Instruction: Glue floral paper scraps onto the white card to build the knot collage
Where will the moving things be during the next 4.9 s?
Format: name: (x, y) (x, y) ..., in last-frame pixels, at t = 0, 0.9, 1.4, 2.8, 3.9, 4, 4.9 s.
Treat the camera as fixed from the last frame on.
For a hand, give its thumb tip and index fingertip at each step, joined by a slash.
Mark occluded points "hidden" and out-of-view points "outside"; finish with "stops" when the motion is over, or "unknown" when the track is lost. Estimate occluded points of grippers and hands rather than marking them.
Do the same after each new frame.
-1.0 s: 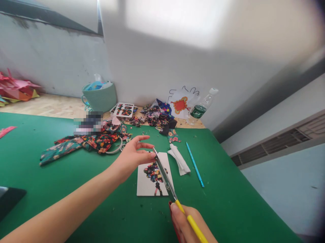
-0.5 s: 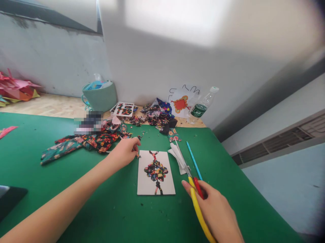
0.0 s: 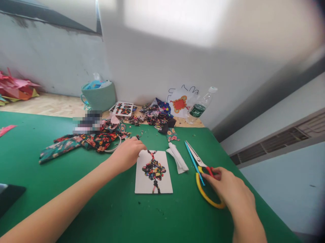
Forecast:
white glue tube: (177, 158) (177, 158) (177, 158) (178, 160) (173, 148) (172, 150) (170, 152)
left hand: (138, 150)/(147, 152) (144, 159)/(147, 160) (145, 157)/(147, 159) (144, 159)/(149, 159) (152, 183)/(160, 171) (152, 182)/(160, 170) (150, 179)/(157, 169)
right hand: (207, 172)/(212, 175) (153, 162)/(153, 161) (155, 161)/(153, 162) (171, 147)/(170, 147) (165, 150)/(166, 148) (165, 154)/(166, 149) (165, 160)/(165, 153)

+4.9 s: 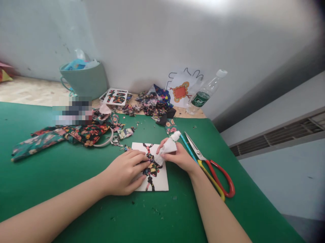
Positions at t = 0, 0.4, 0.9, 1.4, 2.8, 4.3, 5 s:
white glue tube: (168, 147) (172, 150) (174, 150) (174, 152) stops
right hand: (162, 156)/(162, 148) (165, 162)/(162, 154) (164, 159)/(164, 154) (163, 162)/(163, 156) (162, 164)/(163, 158) (161, 161)/(166, 155) (162, 161)/(167, 155)

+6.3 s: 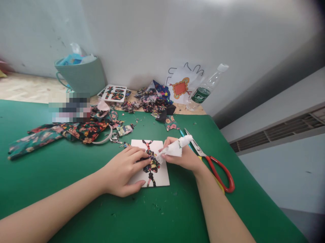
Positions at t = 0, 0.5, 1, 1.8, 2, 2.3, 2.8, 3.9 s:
white glue tube: (174, 148) (173, 151) (172, 154) stops
right hand: (162, 156)/(167, 151) (161, 160)/(167, 153) (160, 161)/(167, 157) (161, 160)/(167, 155) (160, 161)/(167, 157) (159, 162)/(167, 159) (160, 161)/(165, 156) (160, 160)/(164, 156)

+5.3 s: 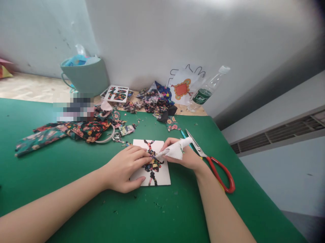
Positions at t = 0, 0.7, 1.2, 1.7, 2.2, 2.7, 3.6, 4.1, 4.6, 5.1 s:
right hand: (164, 159)/(164, 151) (163, 162)/(163, 154) (163, 160)/(164, 153) (163, 160)/(165, 153) (162, 159)/(167, 154) (163, 157)/(168, 152) (161, 161)/(167, 154) (163, 158)/(167, 153) (162, 160)/(164, 156) (164, 151)/(170, 148)

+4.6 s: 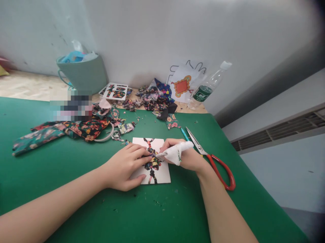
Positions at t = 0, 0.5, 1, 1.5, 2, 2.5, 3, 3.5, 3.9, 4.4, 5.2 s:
white glue tube: (175, 153) (177, 143) (175, 139) (173, 142) stops
right hand: (162, 159)/(164, 155) (164, 149)/(170, 146) (163, 144)/(163, 140) (162, 147)/(162, 145) (162, 147)/(162, 145) (162, 147)/(162, 145) (161, 148)/(162, 145) (161, 150)/(159, 148) (162, 147)/(163, 144) (161, 149)/(162, 145) (160, 150)/(161, 146)

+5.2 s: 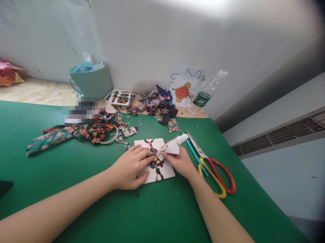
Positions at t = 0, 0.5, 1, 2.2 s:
white glue tube: (173, 146) (180, 142) (175, 145) (173, 147)
left hand: (148, 173)/(158, 159) (146, 171)/(153, 148) (146, 171)/(153, 152) (146, 170)/(156, 158)
right hand: (162, 152)/(163, 149) (169, 146)/(170, 144) (164, 151)/(166, 147) (162, 152)/(163, 148)

